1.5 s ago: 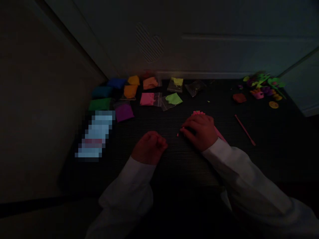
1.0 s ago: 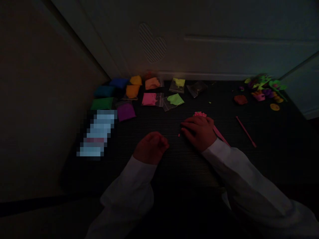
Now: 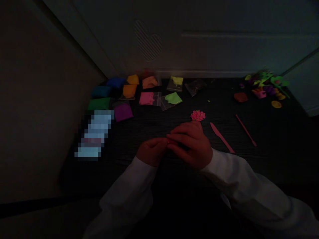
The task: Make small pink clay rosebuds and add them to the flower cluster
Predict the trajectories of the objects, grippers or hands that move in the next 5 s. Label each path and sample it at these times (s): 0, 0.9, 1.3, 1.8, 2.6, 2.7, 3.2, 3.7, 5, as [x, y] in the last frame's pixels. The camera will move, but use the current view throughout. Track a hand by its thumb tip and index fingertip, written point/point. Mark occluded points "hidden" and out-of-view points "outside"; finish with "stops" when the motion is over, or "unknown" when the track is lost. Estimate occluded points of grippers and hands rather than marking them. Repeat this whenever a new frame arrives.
small flattened pink clay lump: [167, 139] [177, 147] [178, 149] hidden hidden hidden hidden hidden [177, 149]
left hand: [169, 140]/[170, 142] [142, 129]/[144, 135] stops
right hand: [171, 146]/[167, 137] [180, 152]/[177, 146] [184, 159]/[178, 149] [183, 160]/[178, 148] [181, 161]/[177, 150] [181, 161]/[177, 150] [180, 161]/[177, 150] [181, 162]/[177, 151] [183, 161]/[177, 150]

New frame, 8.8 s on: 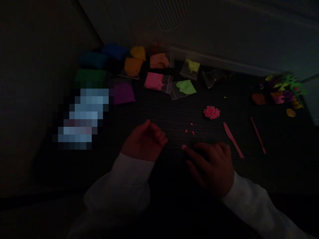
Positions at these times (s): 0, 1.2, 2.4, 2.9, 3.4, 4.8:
tiny pink clay bit: [186, 131] [186, 131] [187, 130] [199, 138] [206, 138] hidden
left hand: [150, 121]/[153, 129] [149, 120]/[153, 128] [189, 132]/[186, 129] [201, 144]/[197, 141] [181, 115]/[179, 116] unknown
right hand: [190, 163]/[185, 148] [188, 163]/[185, 147] [214, 144]/[209, 136] [205, 149]/[199, 140] [210, 145]/[206, 138] [210, 134]/[206, 130]

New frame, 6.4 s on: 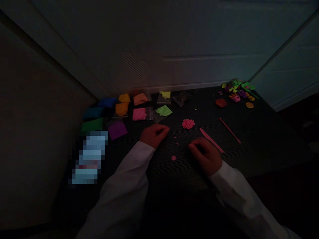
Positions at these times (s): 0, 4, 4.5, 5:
right hand: [191, 147]/[191, 148] [197, 138]/[194, 137] [196, 141]/[195, 142] [191, 146]/[191, 145]

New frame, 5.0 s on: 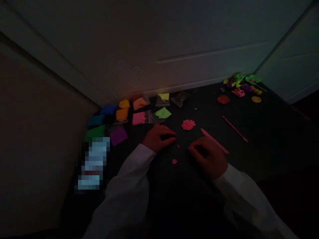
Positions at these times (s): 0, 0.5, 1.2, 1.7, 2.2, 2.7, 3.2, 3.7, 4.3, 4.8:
tiny pink clay bit: [189, 147] [190, 149] [185, 155] stops
left hand: [175, 139]/[177, 135] [173, 132]/[173, 130] [171, 130]/[172, 130] [170, 129]/[171, 130] [166, 127]/[169, 129] [164, 125]/[166, 126] stops
right hand: [192, 148]/[192, 147] [190, 152]/[191, 154] [186, 159]/[182, 154] [186, 160]/[182, 151] [190, 158]/[185, 153] [191, 160]/[185, 154] [194, 160]/[187, 155] [187, 171]/[180, 162] [184, 172]/[176, 162] [188, 174]/[178, 164]

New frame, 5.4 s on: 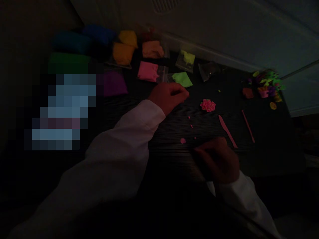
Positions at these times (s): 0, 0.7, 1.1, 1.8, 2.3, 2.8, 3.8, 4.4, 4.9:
right hand: [198, 151]/[199, 150] [202, 151]/[197, 139] [200, 151]/[196, 138] [199, 151]/[194, 139] [201, 151]/[197, 137] [193, 146]/[191, 140] [199, 146]/[197, 138] [193, 146]/[189, 140] [194, 149]/[190, 138]

